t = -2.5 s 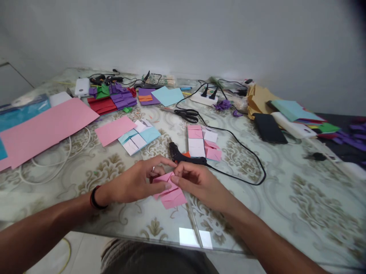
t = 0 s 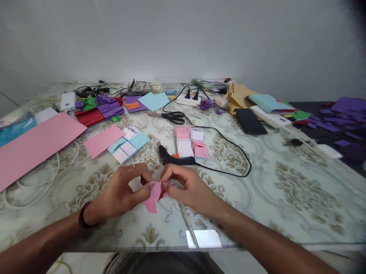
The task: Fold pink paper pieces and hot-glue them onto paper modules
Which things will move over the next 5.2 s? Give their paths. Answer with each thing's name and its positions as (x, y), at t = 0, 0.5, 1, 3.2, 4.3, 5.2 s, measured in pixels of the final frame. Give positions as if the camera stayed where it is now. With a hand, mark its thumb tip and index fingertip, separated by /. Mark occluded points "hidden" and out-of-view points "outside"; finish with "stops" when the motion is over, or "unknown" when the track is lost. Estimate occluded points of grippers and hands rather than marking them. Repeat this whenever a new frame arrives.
folded pink paper module: (154, 196) (158, 191) (162, 194) (146, 152) (148, 154) (142, 151)
black hot glue gun: (171, 158) (171, 158) (171, 158) (181, 169) (179, 171) (182, 169)
left hand: (152, 184)/(149, 190) (156, 185)/(152, 191) (157, 187)/(150, 198) (140, 155)/(137, 171) (141, 157)/(141, 173) (136, 151)/(136, 166)
right hand: (161, 186)/(163, 188) (162, 183)/(165, 187) (159, 188)/(171, 195) (170, 174)/(179, 178) stops

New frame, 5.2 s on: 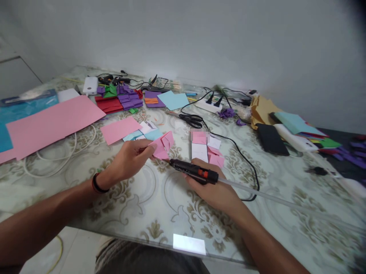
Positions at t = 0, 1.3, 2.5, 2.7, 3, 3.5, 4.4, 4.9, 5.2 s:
folded pink paper module: (162, 146) (161, 144) (165, 149) (166, 149) (166, 150) (164, 152) (159, 145) (166, 149) (170, 144)
black hot glue gun: (197, 172) (197, 169) (196, 170) (196, 170) (196, 169) (196, 170) (191, 167) (180, 172) (182, 172)
left hand: (156, 145)/(153, 160) (154, 144)/(150, 157) (154, 150)/(148, 160) (155, 151)/(149, 160) (156, 152)/(149, 161) (156, 151)/(151, 163) (154, 142)/(154, 157) (157, 147)/(141, 161) (161, 146)/(156, 160)
right hand: (186, 175)/(195, 180) (182, 169)/(194, 177) (183, 171)/(194, 178) (183, 170)/(193, 177) (184, 170)/(194, 177) (183, 170)/(194, 177) (181, 169)/(188, 175) (186, 175)/(178, 163) (183, 169)/(181, 163)

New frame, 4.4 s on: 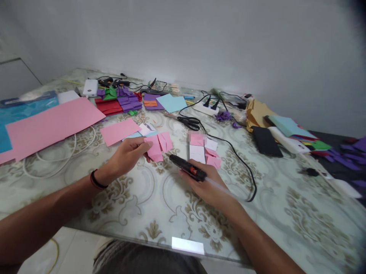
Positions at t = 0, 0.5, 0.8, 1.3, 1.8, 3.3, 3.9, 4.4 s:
folded pink paper module: (158, 146) (164, 150) (169, 145) hidden (257, 28) (225, 82) (228, 89) (223, 89)
black hot glue gun: (189, 168) (179, 173) (181, 172) (195, 169) stops
left hand: (153, 143)/(153, 158) (156, 149)/(140, 162) (160, 147)/(155, 160) (251, 8)/(249, 58) (237, 46)/(246, 59) (240, 73)/(229, 86) (226, 81)/(222, 93) (215, 81)/(221, 89)
right hand: (179, 170)/(186, 176) (184, 176)/(176, 165) (181, 170)/(179, 164) unknown

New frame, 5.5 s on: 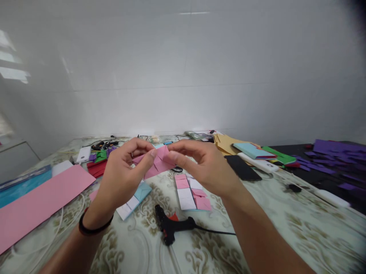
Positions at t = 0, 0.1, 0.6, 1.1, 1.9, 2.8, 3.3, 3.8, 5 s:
folded pink paper module: (158, 161) (158, 162) (172, 168) (173, 169) (163, 171) (159, 160) (157, 158) (155, 154) (162, 156)
left hand: (154, 151)/(156, 156) (157, 153)/(157, 157) (163, 161)/(165, 165) (165, 162)/(166, 168) (164, 168)/(165, 173) (164, 157)/(158, 166) (161, 158)/(158, 168) (158, 154)/(153, 166) (166, 161)/(162, 170)
right hand: (167, 153)/(163, 158) (164, 159)/(164, 164) (171, 163)/(173, 167) (165, 167)/(172, 170) (173, 168)/(173, 173) (164, 162)/(169, 169) (174, 151)/(170, 163) (164, 154)/(169, 170) (171, 151)/(168, 158)

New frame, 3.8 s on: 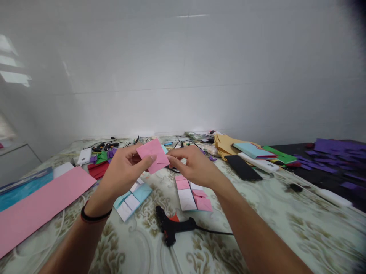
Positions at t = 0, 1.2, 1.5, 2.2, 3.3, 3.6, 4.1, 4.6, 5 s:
folded pink paper module: (154, 155) (161, 157) (158, 154) (157, 157) (163, 167) (160, 167) (156, 165) (166, 170) (168, 170)
left hand: (157, 155)/(152, 167) (165, 162)/(161, 171) (160, 155)/(164, 158) (158, 156)/(157, 164) (166, 167)/(166, 173) (164, 167)/(164, 172) (157, 165)/(162, 167) (167, 169)/(168, 175) (168, 166)/(168, 172)
right hand: (164, 155)/(168, 171) (169, 152)/(167, 159) (171, 153)/(169, 161) (165, 159)/(168, 164) (170, 170)/(172, 169) (171, 171)/(174, 169) (178, 164)/(179, 164) (169, 167)/(172, 168) (176, 167)/(177, 169)

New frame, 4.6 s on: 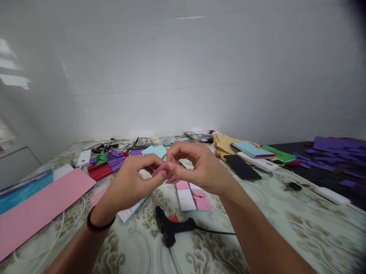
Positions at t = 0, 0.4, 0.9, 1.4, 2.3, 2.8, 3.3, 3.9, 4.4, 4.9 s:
folded pink paper module: (165, 171) (168, 172) (166, 170) hidden hidden (147, 217) (158, 236) (165, 233) (163, 228) (144, 210)
left hand: (166, 170)/(167, 176) (167, 167)/(166, 173) (164, 165)/(164, 170) (158, 171)/(160, 173) (160, 168)/(161, 172) (148, 198)/(144, 201) (157, 227)/(161, 221) (162, 254)/(168, 225) (158, 242)/(162, 216) (141, 214)/(141, 203)
right hand: (168, 168)/(171, 169) (174, 168)/(175, 170) (173, 169)/(173, 171) (172, 170)/(172, 173) (174, 169)/(173, 170) (185, 211)/(182, 215) (170, 259)/(161, 216) (170, 258)/(165, 224) (176, 252)/(167, 215) (183, 240)/(171, 222)

